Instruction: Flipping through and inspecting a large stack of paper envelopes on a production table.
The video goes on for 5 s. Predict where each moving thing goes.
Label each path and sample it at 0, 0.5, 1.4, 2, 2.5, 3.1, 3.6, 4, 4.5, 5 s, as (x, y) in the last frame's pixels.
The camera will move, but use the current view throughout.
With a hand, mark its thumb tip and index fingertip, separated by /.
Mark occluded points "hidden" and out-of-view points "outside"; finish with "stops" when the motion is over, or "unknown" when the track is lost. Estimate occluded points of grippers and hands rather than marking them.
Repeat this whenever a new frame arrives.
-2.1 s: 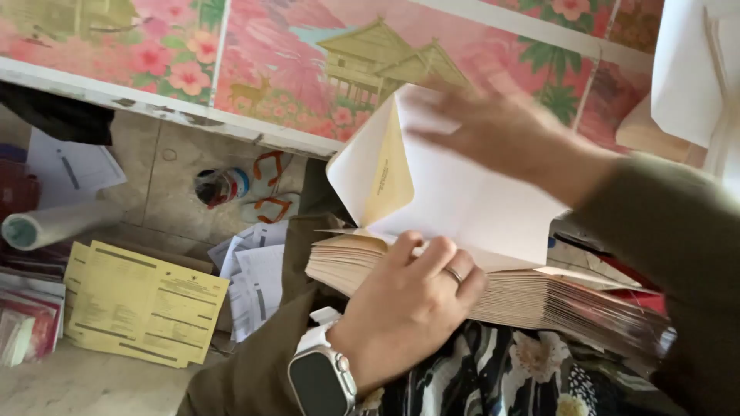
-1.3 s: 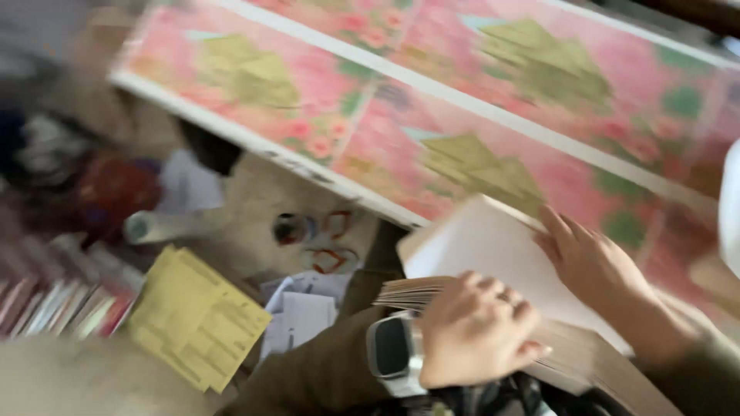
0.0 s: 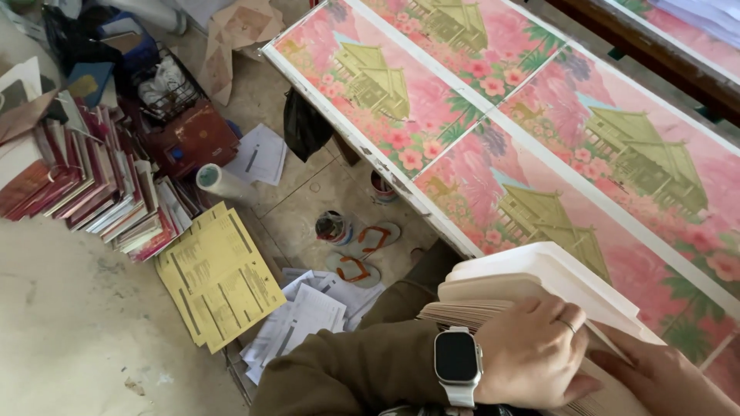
stack of tan and white paper envelopes: (543, 312) (565, 359) (602, 378) (601, 376) (599, 377) (594, 376) (596, 377) (594, 375) (592, 376) (588, 377)
left hand: (602, 389)/(570, 339) (593, 385)/(561, 347) (594, 384)/(580, 319) (592, 387)/(560, 344) (592, 386)/(566, 326) (595, 391)/(567, 341) (590, 391)/(561, 347) (586, 390)/(566, 344) (589, 389)/(557, 345) (588, 392)/(560, 346)
right hand: (599, 360)/(582, 325) (585, 352)/(571, 322) (592, 354)/(569, 332) (593, 347)/(562, 332) (586, 363)/(558, 323) (590, 339)/(565, 333) (591, 340)/(588, 357) (593, 350)/(562, 331) (597, 345)/(568, 324) (593, 345)/(570, 338)

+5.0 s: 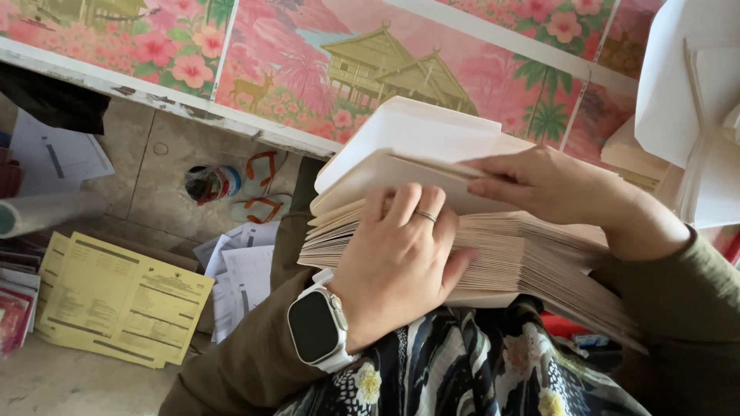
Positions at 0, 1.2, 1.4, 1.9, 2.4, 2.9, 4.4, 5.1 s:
left hand: (477, 254)/(438, 219) (475, 252)/(439, 189) (478, 260)/(445, 229) (477, 248)/(449, 192) (477, 280)/(447, 232) (491, 256)/(451, 214) (481, 260)/(445, 228) (482, 252)/(446, 194)
right hand: (473, 189)/(454, 189) (481, 206)/(464, 197) (474, 184)/(469, 181) (471, 186)/(472, 188) (466, 183)/(479, 194) (461, 168)/(477, 174) (472, 180)/(470, 163) (474, 185)/(474, 180)

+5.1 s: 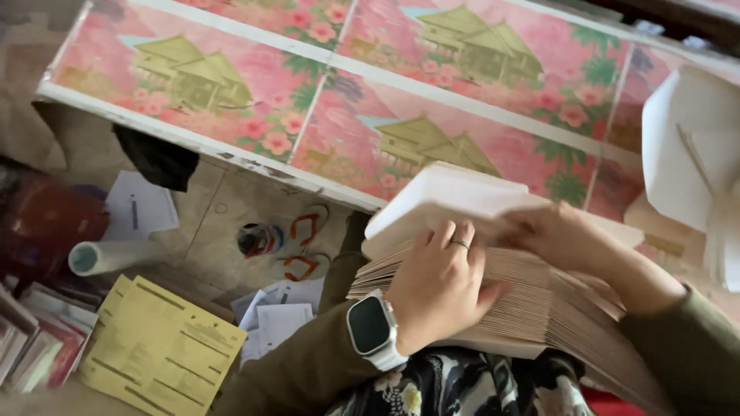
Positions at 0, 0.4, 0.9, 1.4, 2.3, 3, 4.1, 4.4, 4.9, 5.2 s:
left hand: (509, 288)/(476, 238) (516, 283)/(481, 250) (498, 281)/(463, 245) (500, 281)/(462, 254) (506, 279)/(472, 248) (503, 284)/(475, 267) (499, 280)/(473, 246) (499, 269)/(462, 240) (500, 274)/(464, 260) (499, 273)/(465, 259)
right hand: (501, 238)/(501, 235) (501, 235)/(495, 232) (497, 239)/(494, 243) (492, 230)/(472, 223) (504, 233)/(467, 224) (495, 216)/(497, 194) (486, 219)/(493, 218) (493, 235)/(477, 239) (481, 224)/(488, 224) (492, 212)/(479, 207)

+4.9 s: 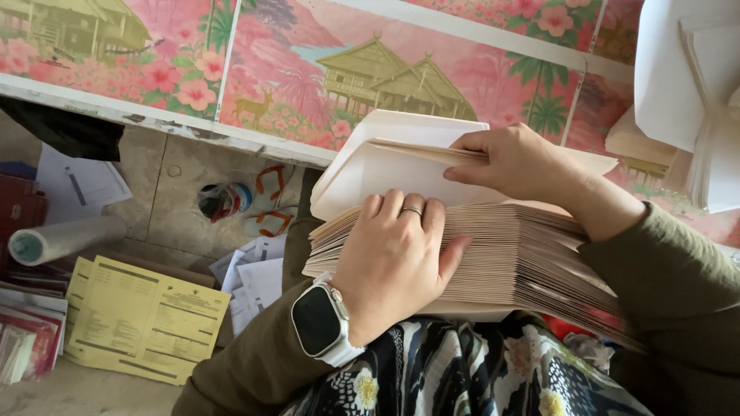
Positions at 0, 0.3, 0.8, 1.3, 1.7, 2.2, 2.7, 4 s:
left hand: (469, 240)/(428, 226) (469, 238)/(429, 225) (472, 237)/(432, 222) (467, 231)/(428, 181) (468, 238)/(428, 224) (467, 244)/(430, 226) (464, 245)/(433, 226) (468, 235)/(427, 217)
right hand: (449, 173)/(457, 171) (460, 160)/(445, 153) (461, 143)/(455, 133) (458, 182)/(452, 179) (458, 183)/(451, 173) (458, 189)/(448, 175) (462, 181)/(452, 176) (454, 175)/(443, 175)

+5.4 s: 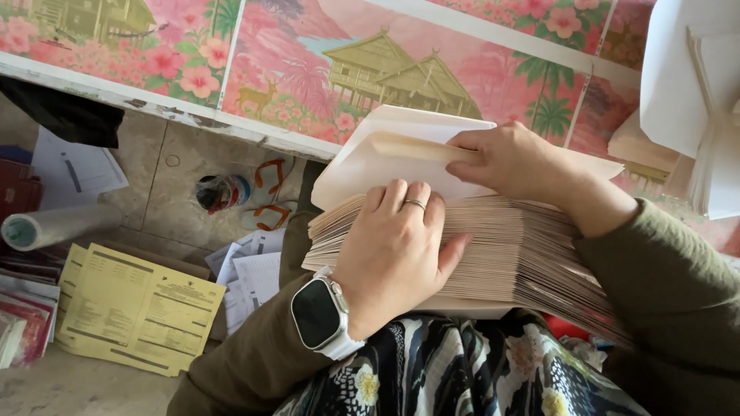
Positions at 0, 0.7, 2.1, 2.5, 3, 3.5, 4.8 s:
stack of tan and white paper envelopes: (474, 229) (472, 230) (477, 250) stops
left hand: (467, 235)/(429, 216) (466, 240)/(429, 182) (421, 207)/(425, 216) (414, 202)/(416, 208) (415, 194)/(415, 210) (411, 188)/(415, 195) (408, 190)/(416, 170)
right hand: (450, 164)/(451, 164) (459, 196)/(429, 192) (448, 174)/(486, 175) (457, 182)/(438, 172) (456, 185)/(435, 182) (461, 182)/(434, 175) (460, 177)/(438, 158)

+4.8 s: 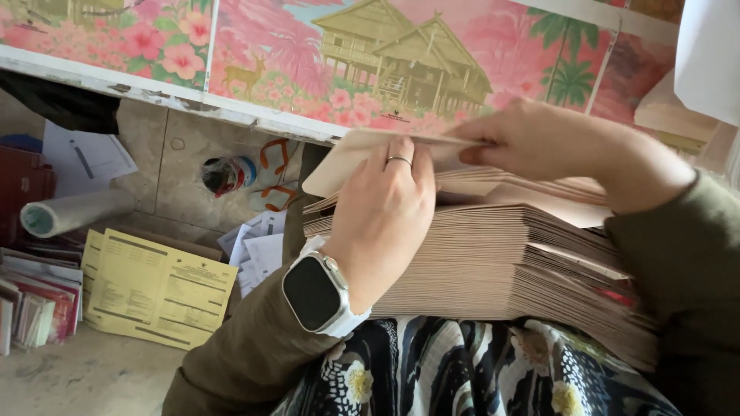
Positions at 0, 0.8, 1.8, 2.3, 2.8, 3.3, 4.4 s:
stack of tan and white paper envelopes: (481, 240) (481, 242) (473, 240) stops
left hand: (408, 175)/(418, 152) (423, 185)/(420, 191) (419, 174)/(425, 160) (416, 173)/(420, 155) (413, 178)/(419, 184) (416, 184)/(421, 191) (427, 179)/(430, 169)
right hand: (468, 157)/(444, 137) (451, 148)/(440, 153) (456, 163)/(433, 154) (462, 159)/(438, 151) (454, 136)/(455, 102) (458, 137)/(457, 120) (454, 142)/(442, 134)

